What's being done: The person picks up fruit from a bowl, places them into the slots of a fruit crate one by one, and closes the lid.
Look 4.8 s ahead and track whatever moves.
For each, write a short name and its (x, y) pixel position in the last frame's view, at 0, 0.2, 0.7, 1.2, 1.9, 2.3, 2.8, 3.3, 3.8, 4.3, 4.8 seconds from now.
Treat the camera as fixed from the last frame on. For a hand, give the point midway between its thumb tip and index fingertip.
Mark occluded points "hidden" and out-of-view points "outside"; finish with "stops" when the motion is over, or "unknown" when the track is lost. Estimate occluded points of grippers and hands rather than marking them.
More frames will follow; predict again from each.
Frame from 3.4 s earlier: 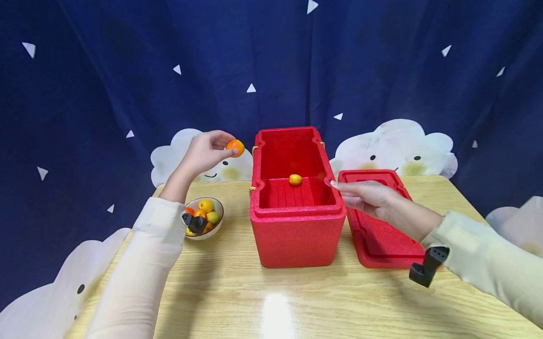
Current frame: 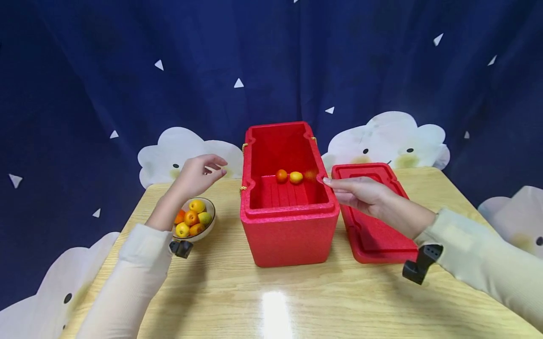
small red-yellow apple: (191, 218) (191, 218) (191, 218) (191, 218) (190, 218) (190, 216) (195, 208) (204, 197) (216, 186) (226, 172) (233, 161)
left hand: (228, 168) (214, 183) (200, 215) (196, 217) (197, 217) (197, 215) (200, 208) (209, 196) (221, 184) (230, 170) (238, 160)

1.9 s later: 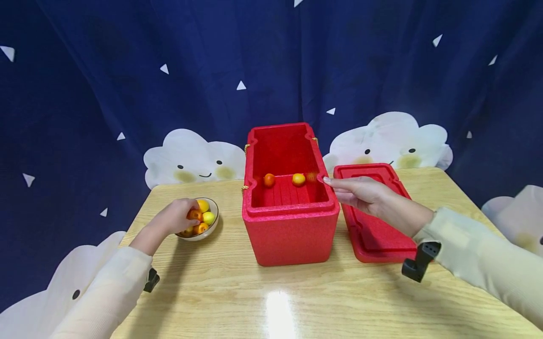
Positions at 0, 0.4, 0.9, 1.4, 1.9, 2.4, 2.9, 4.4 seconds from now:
small red-yellow apple: (194, 217) (194, 215) (198, 207) (207, 196) (219, 185) (228, 171) (235, 161) (274, 134)
left hand: (200, 216) (201, 214) (203, 207) (212, 196) (224, 184) (232, 170) (240, 160) (281, 133)

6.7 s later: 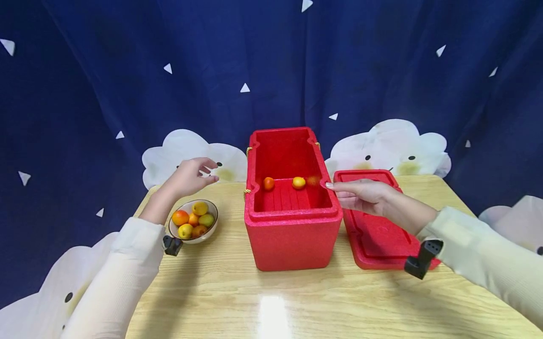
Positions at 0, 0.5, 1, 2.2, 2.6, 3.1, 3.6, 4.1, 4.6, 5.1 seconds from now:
yellow lemon: (200, 208) (200, 208) (201, 208) (201, 208) (202, 207) (204, 203) (209, 193) (219, 178) (226, 161) (245, 151)
left hand: (219, 173) (203, 197) (202, 205) (205, 206) (206, 206) (208, 201) (213, 192) (222, 176) (228, 160) (247, 150)

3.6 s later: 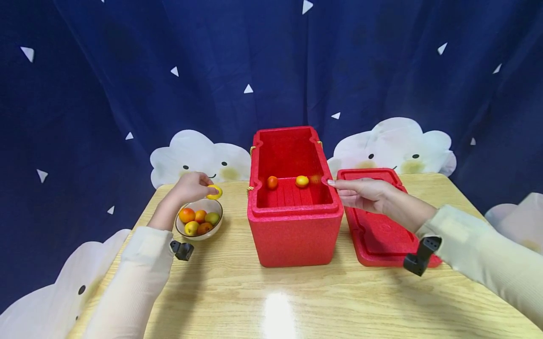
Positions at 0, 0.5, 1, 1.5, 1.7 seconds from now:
yellow lemon: (214, 191) (223, 176) (230, 160) (248, 150) (259, 146)
left hand: (217, 190) (226, 174) (232, 159) (250, 148) (262, 144)

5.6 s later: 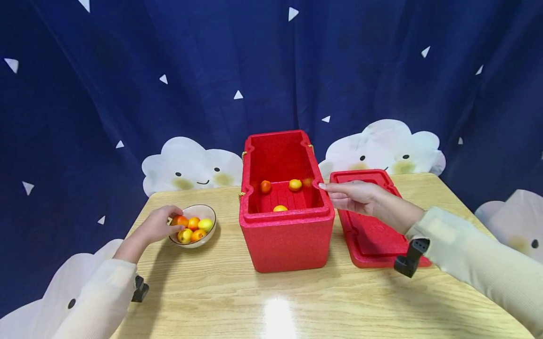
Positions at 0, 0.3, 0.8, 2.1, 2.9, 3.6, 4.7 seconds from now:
orange-red oval fruit: (180, 222) (180, 221) (184, 219) (213, 198) (223, 172) (250, 150) (282, 135)
left hand: (186, 222) (187, 222) (190, 219) (218, 196) (229, 171) (254, 149) (287, 133)

